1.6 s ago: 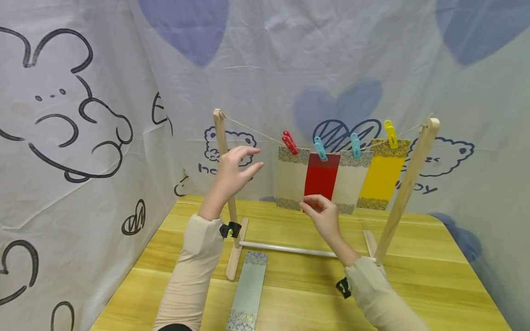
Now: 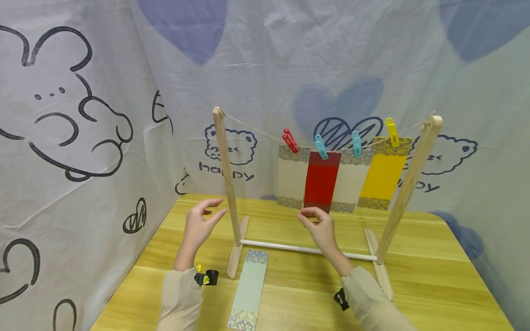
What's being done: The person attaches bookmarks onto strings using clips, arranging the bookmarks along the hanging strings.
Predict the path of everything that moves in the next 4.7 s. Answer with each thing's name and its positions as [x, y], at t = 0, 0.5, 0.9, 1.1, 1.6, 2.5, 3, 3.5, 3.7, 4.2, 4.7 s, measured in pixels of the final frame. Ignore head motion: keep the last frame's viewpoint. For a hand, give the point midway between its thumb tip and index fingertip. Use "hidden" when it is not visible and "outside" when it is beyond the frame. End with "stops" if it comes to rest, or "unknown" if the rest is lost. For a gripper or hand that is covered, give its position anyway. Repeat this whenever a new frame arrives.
pale green bookmark with patterned ends: [249, 288] [249, 288] [249, 288] [249, 288] [249, 288] [249, 288] [249, 288] [249, 288] [248, 287] [252, 291] [264, 295]
left hand: [225, 204] [212, 219] [208, 233] [205, 239] [201, 253] [200, 265] [197, 265] [198, 267] stops
right hand: [295, 211] [295, 214] [295, 216] [295, 218] [294, 223] [280, 241] [266, 260] [260, 268] [260, 269] [262, 270] [270, 269]

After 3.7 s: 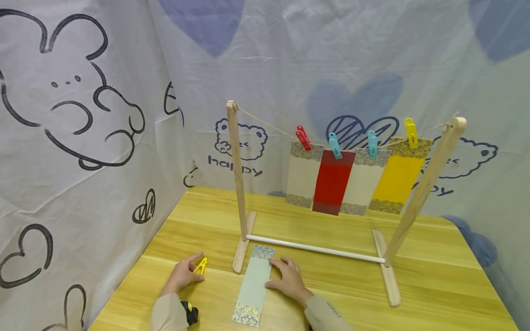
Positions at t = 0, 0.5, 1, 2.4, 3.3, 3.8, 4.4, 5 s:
pale green bookmark with patterned ends: [254, 283] [257, 287] [270, 292] [279, 303] [279, 298] [277, 287] [278, 266] [278, 249]
yellow plastic clip: [201, 267] [201, 267] [202, 267] [202, 268] [204, 263] [206, 259] [214, 243] [216, 227]
left hand: [204, 260] [205, 263] [205, 264] [203, 269] [205, 262] [205, 256] [211, 239] [212, 222]
right hand: [266, 266] [267, 267] [276, 266] [281, 273] [285, 257] [287, 246] [289, 230] [289, 219]

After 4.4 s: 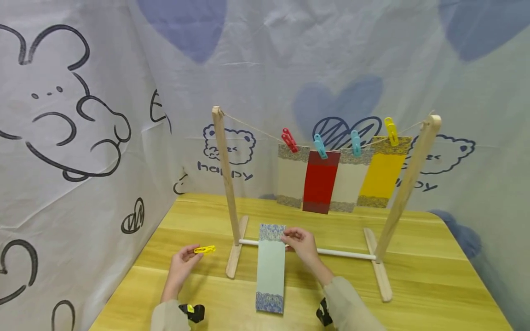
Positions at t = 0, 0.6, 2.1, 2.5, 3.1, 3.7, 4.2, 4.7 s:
pale green bookmark with patterned ends: [271, 268] [270, 251] [262, 218] [261, 211] [261, 199] [264, 193] [265, 189] [266, 188]
yellow plastic clip: [205, 249] [206, 232] [207, 187] [207, 178] [213, 155] [225, 138] [236, 123] [248, 116]
left hand: [203, 245] [203, 228] [203, 185] [203, 176] [208, 154] [220, 137] [233, 122] [245, 115]
right hand: [280, 232] [280, 221] [273, 192] [272, 186] [272, 175] [275, 170] [276, 167] [277, 165]

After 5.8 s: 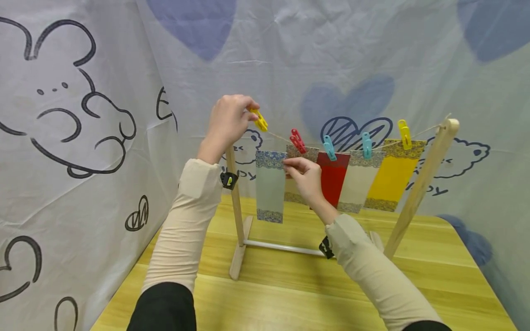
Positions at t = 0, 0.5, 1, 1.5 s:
yellow plastic clip: [259, 120] [259, 123] [262, 125] [259, 133]

